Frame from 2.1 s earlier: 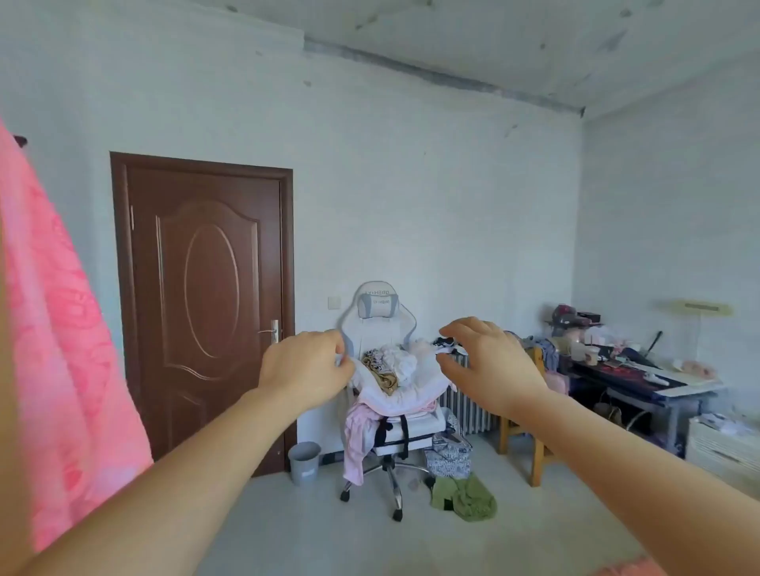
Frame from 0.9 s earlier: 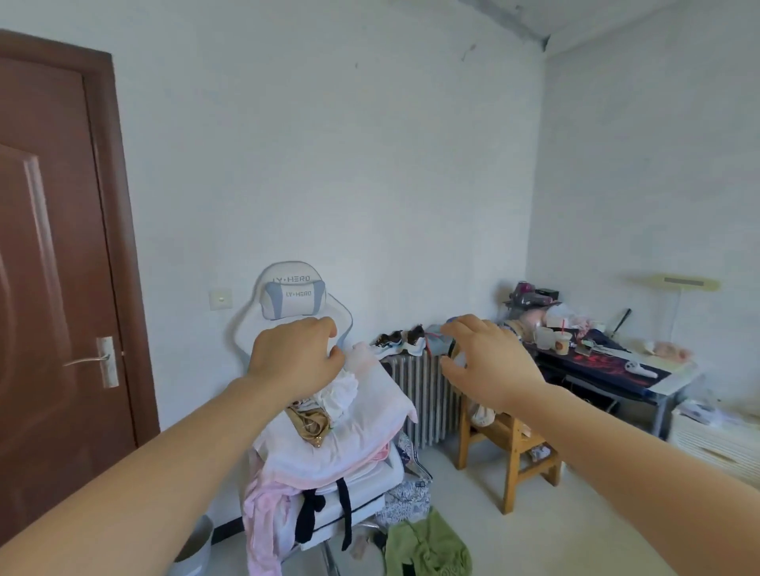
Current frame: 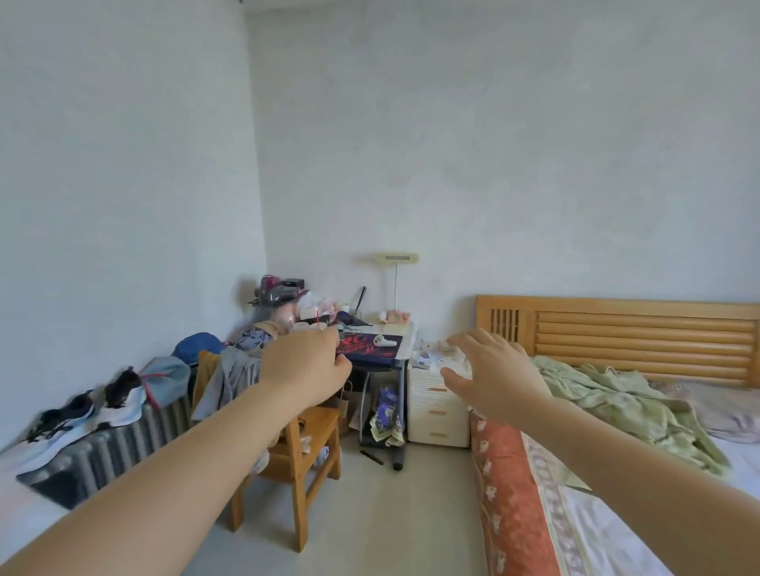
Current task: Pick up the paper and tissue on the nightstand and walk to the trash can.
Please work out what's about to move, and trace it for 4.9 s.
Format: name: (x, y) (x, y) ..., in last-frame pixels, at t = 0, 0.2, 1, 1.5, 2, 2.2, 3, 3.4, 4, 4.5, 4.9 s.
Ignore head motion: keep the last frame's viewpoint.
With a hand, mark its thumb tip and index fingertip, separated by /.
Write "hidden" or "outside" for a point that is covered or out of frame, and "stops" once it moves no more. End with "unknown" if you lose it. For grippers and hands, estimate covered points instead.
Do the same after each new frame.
left hand: (341, 348)/(332, 346) (373, 316)/(367, 317) (404, 282)/(402, 280) (421, 279)/(420, 279) (433, 278)/(430, 279) (431, 280)/(428, 282) (426, 312)/(424, 314) (429, 335)/(427, 336) (431, 352)/(428, 353) stops
right hand: (441, 364)/(445, 333) (464, 327)/(467, 305) (444, 288)/(448, 278) (454, 282)/(458, 275) (462, 282)/(464, 276) (458, 284)/(459, 278) (450, 314)/(452, 313) (446, 336)/(447, 337) (444, 353)/(447, 352) stops

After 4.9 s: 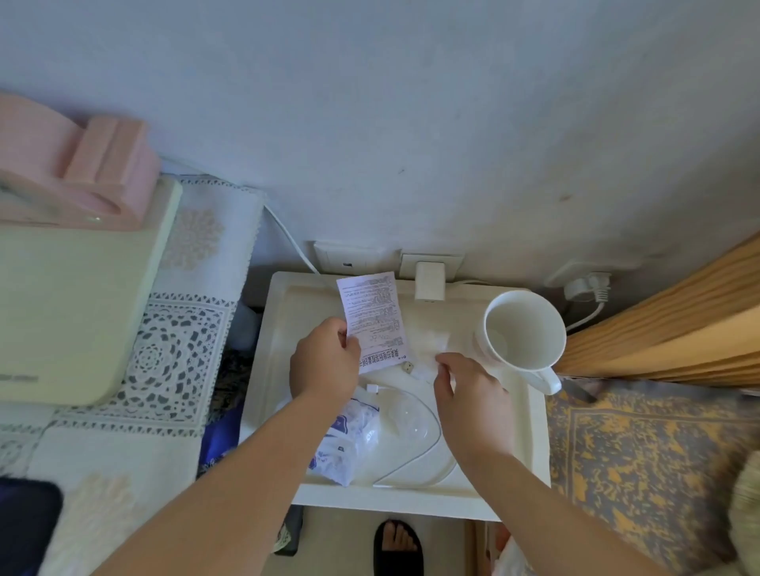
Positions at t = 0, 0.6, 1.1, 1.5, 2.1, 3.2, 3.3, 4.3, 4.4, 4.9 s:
printed paper slip with barcode: (373, 322) (257, 370) hidden hidden hidden hidden hidden hidden hidden hidden
crumpled white tissue: (429, 344) (471, 424) hidden hidden hidden hidden hidden hidden hidden hidden
left hand: (347, 333)/(351, 339) (170, 405)/(178, 427) unknown
right hand: (445, 366)/(437, 353) (529, 513)/(496, 467) unknown

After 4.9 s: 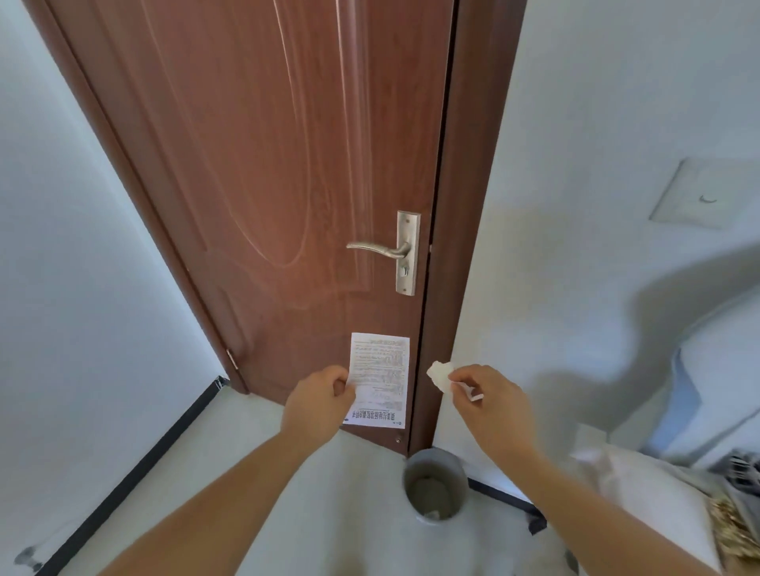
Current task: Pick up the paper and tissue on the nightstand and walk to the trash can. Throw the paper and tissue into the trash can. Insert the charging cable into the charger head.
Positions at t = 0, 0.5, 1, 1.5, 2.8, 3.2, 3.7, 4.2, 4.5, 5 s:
printed paper slip with barcode: (379, 380) (404, 407) (414, 468) (420, 468) (427, 423) hidden hidden hidden hidden hidden
crumpled white tissue: (441, 375) (454, 425) (445, 477) (441, 476) (440, 434) hidden hidden hidden hidden hidden
left hand: (349, 384)/(350, 392) (386, 397)/(384, 404) (402, 455)/(403, 459) (417, 463)/(415, 466) (507, 301)/(520, 283) outside unknown
right hand: (456, 387)/(451, 379) (463, 430)/(457, 425) (446, 468)/(446, 476) (447, 477)/(445, 471) (588, 370)/(604, 355) outside unknown

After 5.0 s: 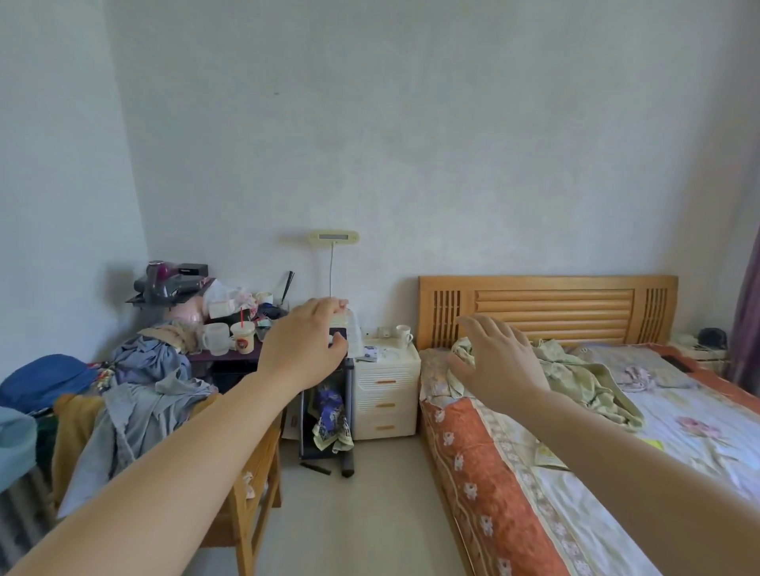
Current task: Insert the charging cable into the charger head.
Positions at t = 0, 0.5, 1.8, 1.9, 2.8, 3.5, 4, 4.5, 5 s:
small clear plastic lid: hidden hidden (388, 355) (388, 355) (388, 355) (388, 355) (388, 355) (384, 326) (354, 301)
left hand: (339, 330)/(340, 303) (366, 279)/(364, 266) (379, 267)/(378, 263) (380, 271)/(379, 267) (377, 322)/(375, 321) (384, 348)/(383, 349) (384, 350)/(383, 349) (376, 326)/(373, 323) (345, 312)/(341, 309)
right hand: (449, 350)/(458, 315) (433, 286)/(437, 271) (409, 270)/(410, 262) (409, 273)/(410, 266) (389, 325)/(390, 324) (388, 352)/(390, 351) (387, 353)/(390, 351) (383, 324)/(384, 322) (356, 303)/(355, 301)

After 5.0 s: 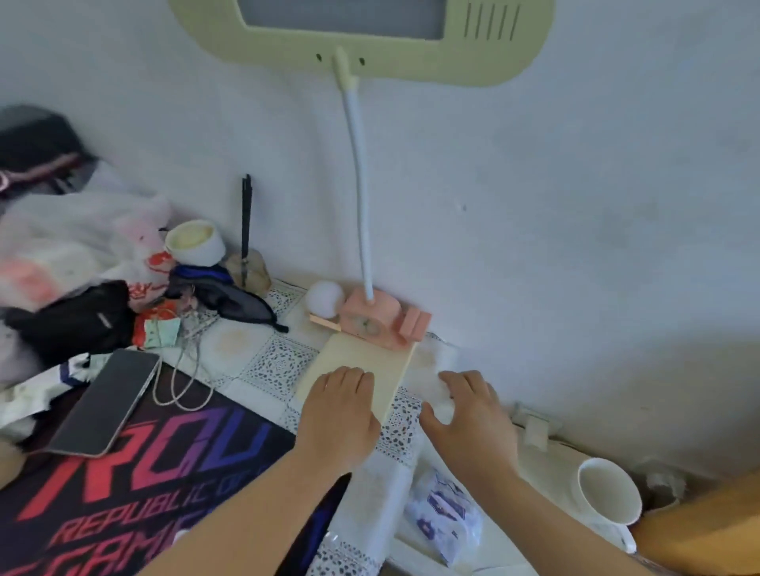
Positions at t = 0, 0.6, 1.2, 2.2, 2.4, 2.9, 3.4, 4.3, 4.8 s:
small clear plastic lid: (437, 362) (319, 358) (311, 339) (310, 336) (310, 336) (310, 336) hidden hidden hidden
white charging cable: (521, 525) (521, 525) (521, 525) (521, 525) (521, 525) (521, 525) outside (494, 565) (490, 559)
left hand: (367, 424)/(364, 390) (266, 391)/(260, 366) (263, 388)/(262, 362) (427, 434)/(432, 404) (495, 472)/(495, 442) (502, 489)/(497, 467) (498, 480)/(490, 463) (535, 428)/(538, 434) (536, 428)/(536, 432)
right hand: (424, 400)/(437, 372) (307, 366)/(322, 343) (308, 353)/(314, 324) (482, 454)/(496, 432) (521, 500)/(535, 477) (517, 500)/(527, 491) (522, 503)/(524, 497) (535, 460)/(540, 459) (534, 454)/(539, 456)

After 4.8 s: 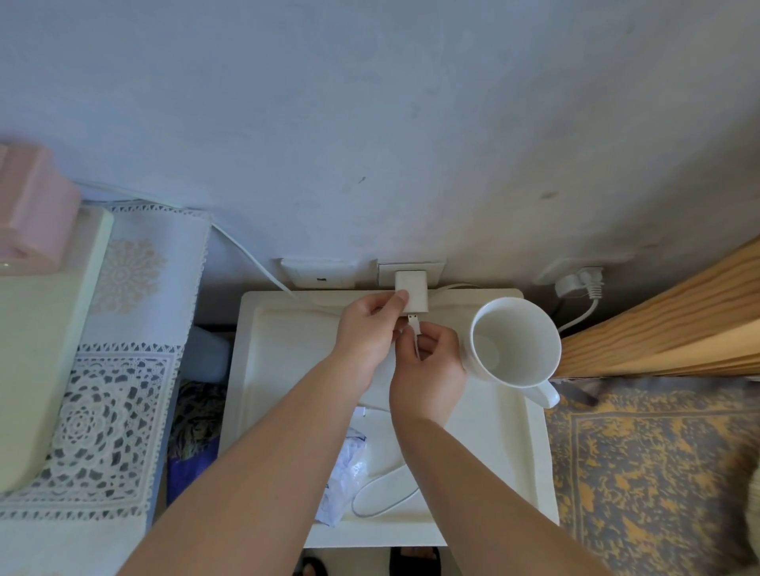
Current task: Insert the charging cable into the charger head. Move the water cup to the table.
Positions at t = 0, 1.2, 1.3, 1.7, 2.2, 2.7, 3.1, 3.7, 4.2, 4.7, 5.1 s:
white charging cable: (389, 473) (401, 495) (410, 495) (380, 405) (373, 416) (431, 478) (459, 448) stops
white mug: (513, 346) (513, 346) (513, 346) (513, 346) (513, 346) (513, 346) (513, 346) (513, 346) (508, 342) (497, 268) outside
left hand: (404, 288)/(407, 292) (404, 289)/(407, 294) (404, 289)/(408, 294) (404, 290)/(409, 299) (402, 291)/(408, 299) (404, 288)/(408, 297) (375, 311)/(380, 330) (467, 385)/(461, 362) (448, 389)/(451, 364) (414, 296)/(443, 309) outside
right hand: (410, 325)/(417, 324) (417, 335)/(400, 337) (421, 335)/(403, 335) (421, 329)/(401, 327) (416, 324)/(398, 322) (416, 321)/(400, 319) (430, 387)/(443, 372) (491, 407)/(542, 357) (482, 383)/(549, 320) (468, 379)/(574, 196) unknown

